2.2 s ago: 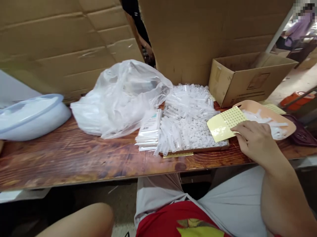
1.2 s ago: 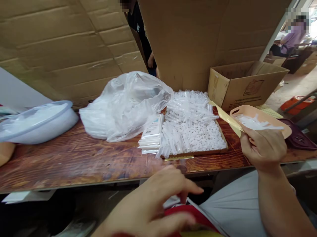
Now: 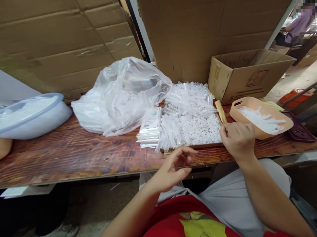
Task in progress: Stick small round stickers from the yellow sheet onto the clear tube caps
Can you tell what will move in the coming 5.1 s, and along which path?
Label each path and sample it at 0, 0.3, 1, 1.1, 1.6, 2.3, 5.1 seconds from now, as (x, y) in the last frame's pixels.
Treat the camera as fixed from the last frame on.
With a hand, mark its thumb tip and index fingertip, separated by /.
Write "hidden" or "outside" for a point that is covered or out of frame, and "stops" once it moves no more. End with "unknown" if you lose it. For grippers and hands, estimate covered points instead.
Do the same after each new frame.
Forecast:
yellow sticker sheet: (221, 113) (203, 124) (214, 148) (218, 155) (228, 161) (224, 144) (214, 133)
left hand: (190, 167)/(194, 154) (207, 134)/(204, 136) (183, 134)/(193, 131) (193, 142)/(196, 138) (213, 160)/(209, 158) (212, 147)/(206, 145) (174, 154)/(172, 139)
right hand: (224, 126)/(224, 132) (206, 144)/(205, 145) (228, 139)/(221, 134) (230, 144)/(221, 139) (232, 150)/(226, 148) (230, 126)/(233, 120) (222, 129)/(219, 123)

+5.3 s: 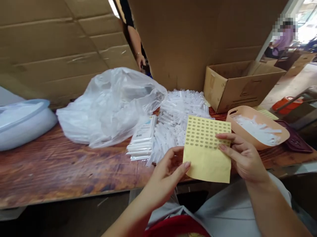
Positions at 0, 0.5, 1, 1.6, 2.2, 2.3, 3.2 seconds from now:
yellow sticker sheet: (208, 149) (194, 143) (177, 119) (170, 125) (181, 129) (183, 129) (221, 138)
left hand: (189, 162)/(188, 151) (188, 152)/(184, 153) (178, 136)/(177, 139) (179, 144)/(180, 141) (189, 145)/(189, 144) (191, 144)/(189, 144) (184, 135)/(185, 133)
right hand: (219, 145)/(216, 136) (213, 139)/(213, 130) (184, 138)/(176, 134) (182, 145)/(174, 141) (192, 144)/(187, 146) (193, 142)/(189, 144) (227, 146)/(228, 147)

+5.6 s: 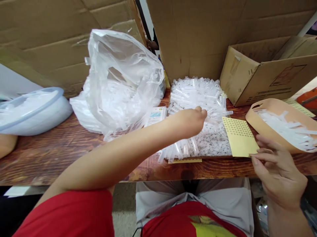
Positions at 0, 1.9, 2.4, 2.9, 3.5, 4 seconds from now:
clear plastic tube: hidden (139, 213) (155, 211) (159, 213) (156, 210) (160, 206)
clear plastic tube: hidden (125, 213) (138, 211) (142, 211) (145, 204) (149, 200)
left hand: (194, 122)/(198, 123) outside/(158, 205) outside/(165, 203) outside/(168, 207) (154, 226)/(167, 205) (157, 221)/(168, 203)

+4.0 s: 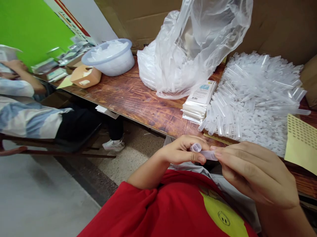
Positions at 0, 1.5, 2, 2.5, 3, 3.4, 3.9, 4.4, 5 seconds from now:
yellow sticker sheet: (303, 143) (303, 143) (303, 143) (314, 148) outside outside (313, 143) (304, 142) (302, 142)
clear plastic tube: (196, 148) (192, 136) (206, 144) (271, 162) (271, 144) (267, 147) (261, 148) (267, 154) (265, 154)
left hand: (209, 163)/(207, 159) (204, 143)/(211, 142) (226, 154)/(211, 156) (303, 170)/(278, 175) (316, 156)/(285, 152) (308, 160)/(284, 156) (289, 154)/(278, 155) (281, 153)/(282, 156) (282, 155)/(283, 157)
right hand: (222, 168)/(214, 159) (246, 116)/(254, 106) (271, 137)/(285, 130) (316, 171)/(316, 168) (316, 191)/(313, 193) outside (300, 164)/(299, 154) (294, 160)/(291, 155) (296, 159)/(294, 156)

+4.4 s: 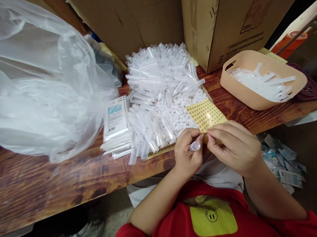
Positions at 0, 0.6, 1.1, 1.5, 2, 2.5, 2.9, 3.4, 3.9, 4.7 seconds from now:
yellow sticker sheet: (207, 117) (205, 119) (200, 122) (200, 122) (199, 121) (203, 124) (208, 118) (207, 119) (208, 120) (208, 129)
clear plastic tube: (195, 145) (194, 146) (183, 142) (190, 149) (191, 147) (196, 150) (196, 153) (195, 153) (192, 154) hidden
left hand: (202, 136)/(205, 138) (204, 137)/(206, 138) (204, 133)/(197, 142) (206, 140)/(201, 149) (206, 139)/(204, 149) (207, 144)/(205, 150) (213, 151)/(205, 152) (211, 150)/(206, 151) (208, 150)/(203, 153) (205, 146)/(200, 149)
right hand: (211, 137)/(204, 138) (212, 135)/(206, 136) (209, 141)/(203, 137) (211, 143)/(205, 139) (209, 140)/(204, 138) (212, 144)/(208, 145) (202, 159)/(195, 157) (204, 159)/(194, 159) (195, 160)/(190, 162) (118, 137)/(120, 139)

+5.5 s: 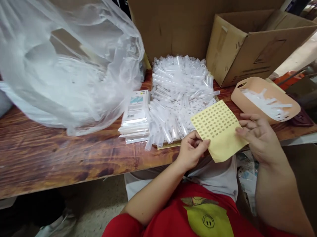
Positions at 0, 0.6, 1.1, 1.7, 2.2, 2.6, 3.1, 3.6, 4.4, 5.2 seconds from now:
yellow sticker sheet: (219, 130) (211, 123) (211, 125) (211, 126) (224, 127) (237, 117) (234, 117) (232, 117) (231, 118) (235, 118)
clear plastic tube: hidden hidden hidden hidden hidden hidden hidden hidden (206, 56) (219, 154)
clear plastic tube: hidden hidden hidden hidden hidden hidden hidden hidden (198, 57) (204, 154)
left hand: (212, 140)/(202, 143) (214, 140)/(205, 138) (216, 141)/(206, 146) (215, 139)/(205, 144) (225, 129)/(214, 137) (224, 109)/(220, 111) (211, 77)/(213, 75) (210, 96)/(206, 90) (207, 64)/(206, 65) (212, 157)/(224, 150)
right hand: (236, 127)/(242, 116) (217, 141)/(213, 136) (217, 143)/(212, 140) (219, 138)/(214, 138) (239, 137)/(240, 136) (242, 132)/(241, 131) (242, 131)/(240, 130) stops

